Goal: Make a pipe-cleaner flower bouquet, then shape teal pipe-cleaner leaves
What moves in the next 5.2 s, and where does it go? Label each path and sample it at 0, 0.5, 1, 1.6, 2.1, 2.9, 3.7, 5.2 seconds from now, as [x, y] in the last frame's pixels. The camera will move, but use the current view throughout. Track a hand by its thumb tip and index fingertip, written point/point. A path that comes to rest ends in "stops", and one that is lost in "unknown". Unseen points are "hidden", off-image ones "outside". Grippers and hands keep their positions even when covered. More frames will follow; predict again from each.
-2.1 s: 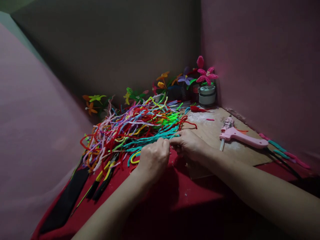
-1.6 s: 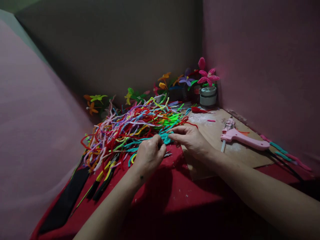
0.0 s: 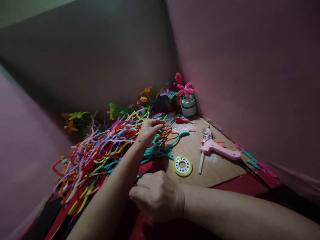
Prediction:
twisted teal pipe cleaner: hidden hidden [127, 144] [120, 123] [118, 124] [139, 161] [139, 157] [137, 162]
left hand: [165, 126]/[165, 124] [130, 156]/[133, 157] [116, 151]/[121, 150] [110, 148]/[112, 145] [109, 149]/[113, 146] [137, 163]/[144, 154] [131, 150]/[139, 150] [132, 153]/[141, 152]
right hand: [135, 201]/[136, 199] [142, 209]/[143, 210] [140, 158]/[137, 160] [159, 135]/[160, 133] [172, 140]/[169, 139] [147, 147]/[149, 148] [140, 157]/[146, 168] [136, 176]/[138, 179]

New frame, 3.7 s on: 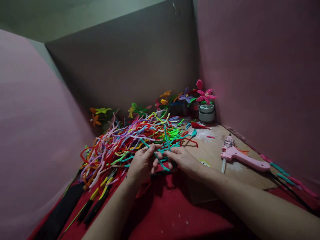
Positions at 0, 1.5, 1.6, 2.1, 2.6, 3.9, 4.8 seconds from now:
twisted teal pipe cleaner: [162, 153] [160, 158] [158, 158] [157, 159] [158, 159] [160, 152] [157, 153]
left hand: [156, 145]/[161, 147] [156, 148]/[163, 149] [154, 147]/[160, 147] [155, 148]/[159, 146] [155, 147]/[155, 148] [164, 156]/[166, 157] [159, 152]/[158, 156]
right hand: [163, 153]/[168, 164] [160, 170]/[160, 173] [161, 166]/[165, 169] [166, 160]/[164, 163] [165, 162]/[172, 168] [165, 163]/[166, 168] [165, 164]/[167, 162]

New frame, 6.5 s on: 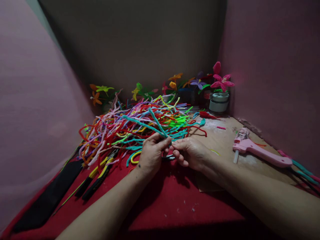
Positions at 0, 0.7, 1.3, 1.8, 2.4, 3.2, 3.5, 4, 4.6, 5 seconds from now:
twisted teal pipe cleaner: [166, 135] [167, 137] [168, 136] [170, 139] [169, 139] [170, 133] [170, 135] [167, 137] [172, 144] [169, 145]
left hand: [173, 138]/[168, 144] [173, 139]/[164, 147] [169, 134]/[166, 139] [173, 138]/[169, 142] [172, 137]/[164, 144] [172, 139]/[173, 134] [170, 140]/[173, 140] [170, 143]/[171, 142] [167, 148]/[167, 152] [171, 145]/[161, 150]
right hand: [172, 146]/[171, 150] [174, 148]/[178, 153] [174, 149]/[177, 152] [172, 147]/[176, 151] [171, 147]/[175, 150] [174, 143]/[179, 145] [174, 144]/[178, 146] [173, 146]/[177, 151] [175, 149]/[174, 154] [178, 148]/[174, 154]

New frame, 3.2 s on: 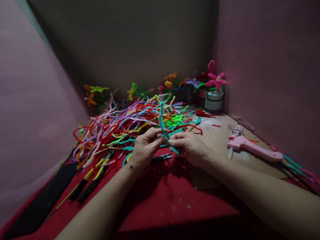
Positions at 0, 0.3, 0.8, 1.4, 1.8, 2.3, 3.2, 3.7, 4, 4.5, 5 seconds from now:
twisted teal pipe cleaner: [165, 132] [164, 134] [162, 136] [167, 143] [163, 144] [165, 143] [167, 138] stops
left hand: [167, 138]/[168, 133] [165, 140]/[168, 139] [164, 142]/[166, 141] [162, 147]/[162, 151] [165, 144]/[156, 149] [161, 143]/[165, 144] [165, 141]/[166, 146] [166, 142]/[168, 146] [165, 142]/[167, 147] [164, 141]/[164, 148] [165, 140]/[163, 147]
right hand: [169, 142]/[174, 144] [169, 142]/[173, 145] [168, 145]/[172, 150] [170, 147]/[169, 153] [172, 147]/[168, 153] [169, 144]/[167, 149] [171, 144]/[168, 149] [170, 143]/[169, 148] [169, 143]/[169, 149] [170, 146]/[163, 145] [171, 143]/[170, 150]

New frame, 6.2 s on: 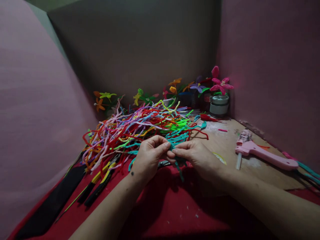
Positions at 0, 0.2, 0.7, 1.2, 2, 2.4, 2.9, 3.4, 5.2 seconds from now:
twisted teal pipe cleaner: [174, 153] [173, 154] [174, 148] [172, 150] [174, 159] [183, 141] [186, 140] [183, 138] [184, 136]
scissors with yellow and red handles: [158, 165] [158, 165] [158, 165] [158, 165] [158, 165] [158, 165] [158, 165] [158, 165] [147, 152]
left hand: [172, 144]/[169, 146] [172, 143]/[168, 147] [173, 144]/[169, 150] [171, 143]/[167, 149] [175, 146]/[169, 152] [181, 151]/[175, 149] [183, 155]/[179, 162] [177, 150]/[177, 153] [145, 158]/[154, 150]
right hand: [171, 152]/[173, 160] [172, 156]/[176, 163] [175, 153]/[181, 161] [176, 157]/[180, 164] [173, 157]/[175, 160] [182, 137]/[184, 137] [185, 133]/[186, 133] [179, 142]/[181, 142] [182, 137]/[183, 140]

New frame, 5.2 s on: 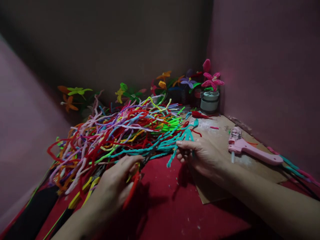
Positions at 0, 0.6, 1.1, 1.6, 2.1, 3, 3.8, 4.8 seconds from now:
twisted teal pipe cleaner: [181, 142] [179, 148] [179, 150] [179, 152] [181, 142] [174, 149] [170, 154] [169, 155]
scissors with yellow and red handles: [139, 168] [155, 169] [156, 174] [157, 177] [138, 172] [126, 183] stops
left hand: [137, 173]/[147, 160] [150, 173]/[159, 159] [143, 178]/[160, 161] [143, 182]/[158, 165] [130, 177]/[141, 165] [170, 177]/[181, 169] [166, 165]/[169, 169] [165, 170]/[165, 176]
right hand: [178, 144]/[179, 147] [177, 153]/[177, 152] [176, 155]/[180, 157] [175, 158]/[181, 162] [177, 145]/[181, 149] [177, 147]/[177, 159] [172, 160]/[174, 164] [174, 161]/[173, 165]

